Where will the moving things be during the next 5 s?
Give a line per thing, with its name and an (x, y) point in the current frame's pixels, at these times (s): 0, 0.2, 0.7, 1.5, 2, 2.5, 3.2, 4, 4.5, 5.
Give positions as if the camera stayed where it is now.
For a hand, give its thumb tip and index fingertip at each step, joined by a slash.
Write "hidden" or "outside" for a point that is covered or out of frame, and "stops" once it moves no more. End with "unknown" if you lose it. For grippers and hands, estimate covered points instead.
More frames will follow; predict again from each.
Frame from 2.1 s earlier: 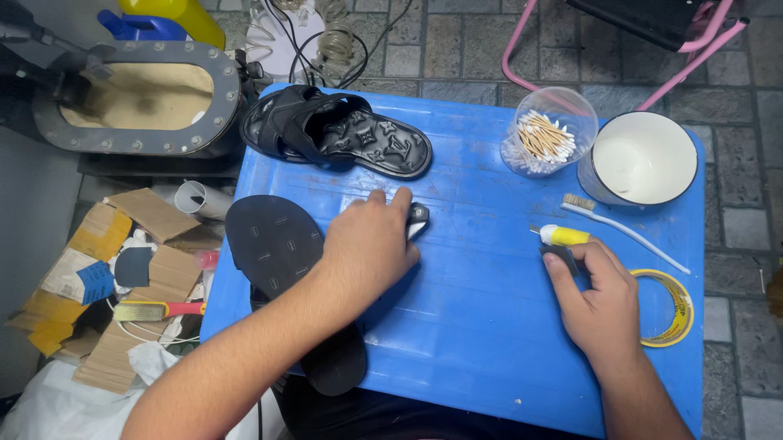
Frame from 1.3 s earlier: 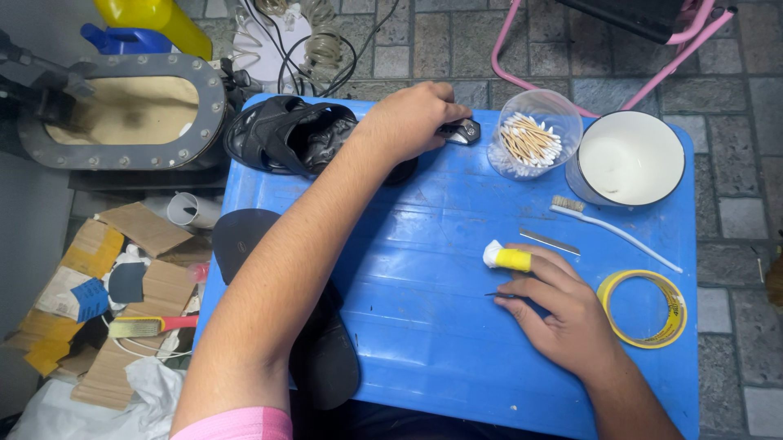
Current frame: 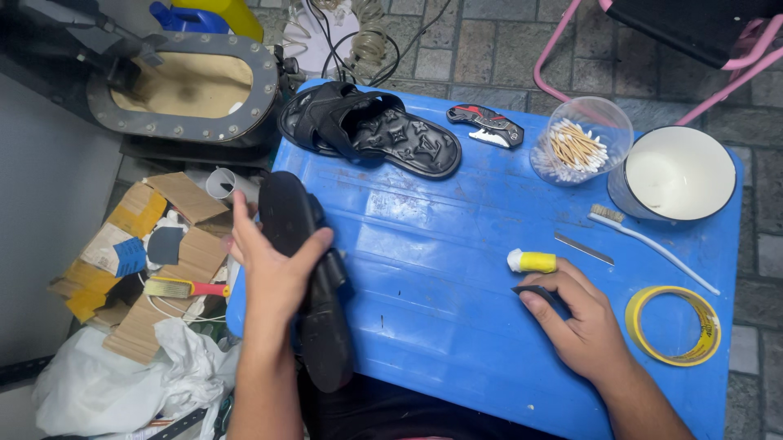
black slide sandal: (311, 281) (335, 268) (381, 279) (423, 260) (440, 263) (438, 265) (447, 262) (449, 266) (449, 268) (444, 273)
small dark sandpaper piece: (538, 295) (531, 294) (526, 297) (564, 268) (560, 262) (559, 227) (571, 231) (542, 234) (523, 252) (520, 248)
left hand: (329, 235)/(235, 191) (299, 239)/(260, 214) (389, 252)/(394, 230) (434, 281)/(432, 217) (437, 285)/(444, 234) (449, 285)/(473, 233) (453, 279)/(473, 230) (456, 286)/(476, 236) (460, 290)/(473, 242) (462, 286)/(470, 242)
right hand: (527, 298)/(527, 289) (520, 297)/(511, 293) (519, 305)/(510, 292) (557, 273)/(561, 255) (562, 271)/(569, 250) (548, 249)/(556, 231) (561, 239)/(569, 216) (531, 241)/(539, 213) (507, 265)/(510, 241) (500, 268)/(502, 244)

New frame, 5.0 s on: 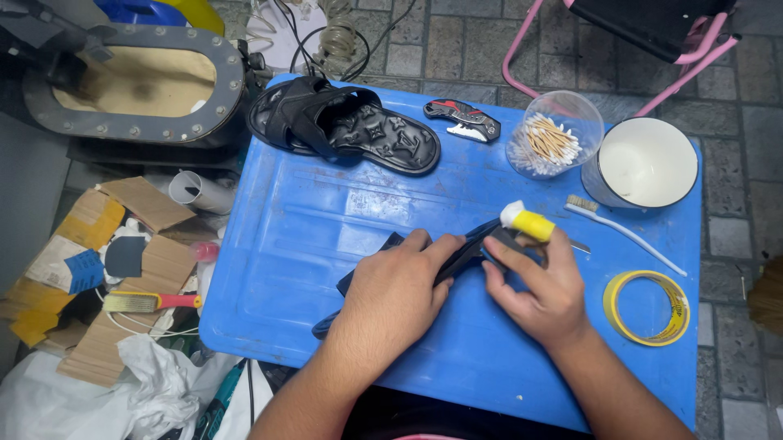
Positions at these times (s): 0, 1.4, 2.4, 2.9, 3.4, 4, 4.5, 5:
small dark sandpaper piece: (505, 246) (518, 227) (520, 228) (506, 234) (488, 248) (500, 243) (493, 254) (512, 235)
right hand: (485, 266)/(488, 242) (506, 237)/(510, 214) (522, 244)/(506, 217) (520, 255)/(493, 226) (508, 262)/(482, 237) (523, 262)/(492, 238) (508, 262)/(488, 238) (517, 250)/(506, 224)

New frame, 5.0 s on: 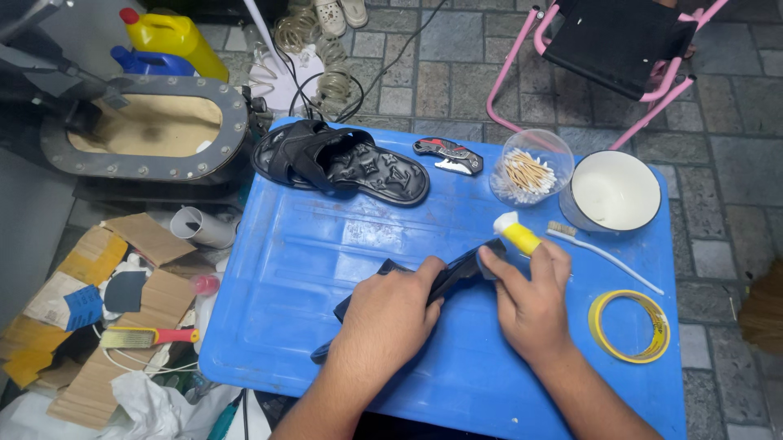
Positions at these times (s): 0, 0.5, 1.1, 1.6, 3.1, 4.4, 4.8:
black slide sandal: (431, 288) (430, 286) (421, 302) (416, 303) (413, 306) (417, 307) (411, 306)
small dark sandpaper piece: (492, 259) (527, 259) (501, 257) (467, 271) (462, 272) (480, 256) (445, 281)
left hand: (440, 303)/(435, 274) (442, 312)/(418, 273) (448, 261)/(444, 270) (440, 253)/(444, 259) stops
right hand: (498, 273)/(486, 249) (537, 264)/(531, 255) (494, 277)/(492, 255) (460, 290)/(451, 266) (462, 290)/(454, 267) (469, 276)/(465, 253) (446, 296)/(440, 274)

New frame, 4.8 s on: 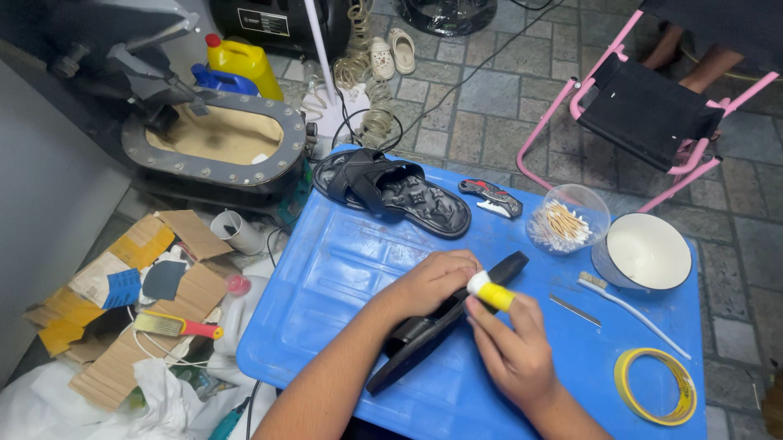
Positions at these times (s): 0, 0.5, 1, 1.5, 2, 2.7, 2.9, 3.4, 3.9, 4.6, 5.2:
small dark sandpaper piece: (480, 304) (496, 282) (489, 289) (477, 300) (510, 271) (499, 281) (506, 272) (481, 295) (500, 273) (494, 280) (493, 284)
right hand: (478, 319)/(477, 296) (485, 305)/(484, 282) (479, 315)/(473, 289) (478, 318)/(472, 294) (494, 298)/(492, 281) (487, 302)/(486, 282) (489, 297)/(488, 279) (476, 316)/(473, 296) (492, 299)/(481, 280) (491, 304)/(480, 281) (487, 304)/(478, 283)

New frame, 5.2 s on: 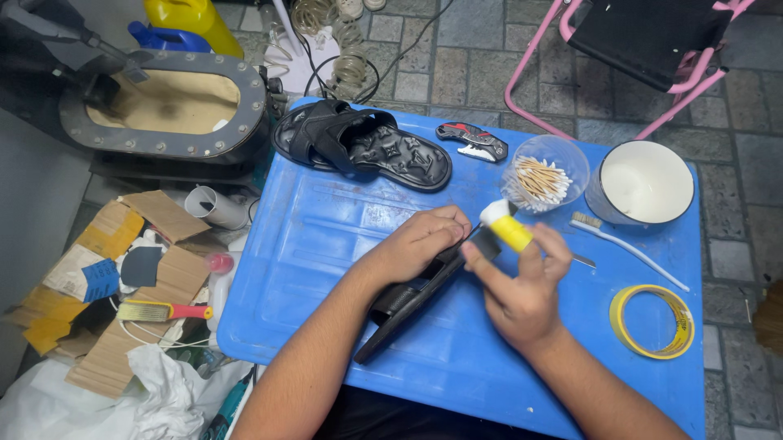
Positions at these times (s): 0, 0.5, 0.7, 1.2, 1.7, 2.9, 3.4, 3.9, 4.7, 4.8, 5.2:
small dark sandpaper piece: (483, 246) (496, 231) (512, 221) (496, 242) (520, 228) (492, 236) (504, 224) (493, 235) (486, 238) (484, 242) (497, 225)
right hand: (479, 267)/(466, 247) (496, 258)/(481, 238) (514, 250)/(496, 223) (499, 264)/(483, 238) (503, 251)/(507, 229) (481, 255)/(481, 238) (483, 250)/(484, 235) (483, 255)/(481, 242) (478, 259)/(478, 243) (474, 261)/(473, 245) (480, 250)/(483, 237)

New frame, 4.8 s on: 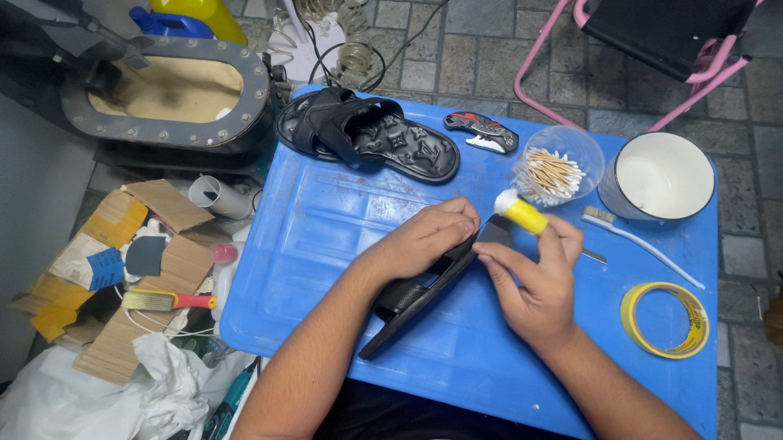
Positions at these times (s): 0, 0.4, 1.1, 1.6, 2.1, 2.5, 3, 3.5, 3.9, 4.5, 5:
black slide sandal: (434, 279) (435, 280) (433, 284) (435, 280) (431, 283) (436, 282) (449, 289) (452, 293) (457, 288) (453, 287) (450, 284)
small dark sandpaper piece: (493, 237) (507, 219) (499, 227) (502, 226) (492, 232) (529, 236) (556, 241) (518, 238) (512, 235) (514, 241) (512, 245)
left hand: (469, 229)/(469, 241) (465, 229)/(466, 240) (470, 229)/(470, 240) (467, 230)/(468, 242) (468, 229)/(466, 243) (464, 231)/(460, 248) (480, 260)/(462, 253) (504, 264)/(509, 214) (495, 255)/(503, 215) (494, 261)/(503, 217) (500, 264)/(504, 223)
right hand: (482, 256)/(482, 241) (489, 245)/(492, 232) (488, 250)/(487, 234) (489, 253)/(487, 239) (483, 253)/(481, 238) (543, 244)/(547, 233) (582, 238)/(575, 229) (531, 252)/(540, 255) (532, 245)/(536, 242) (505, 265)/(532, 220) (498, 271)/(512, 246)

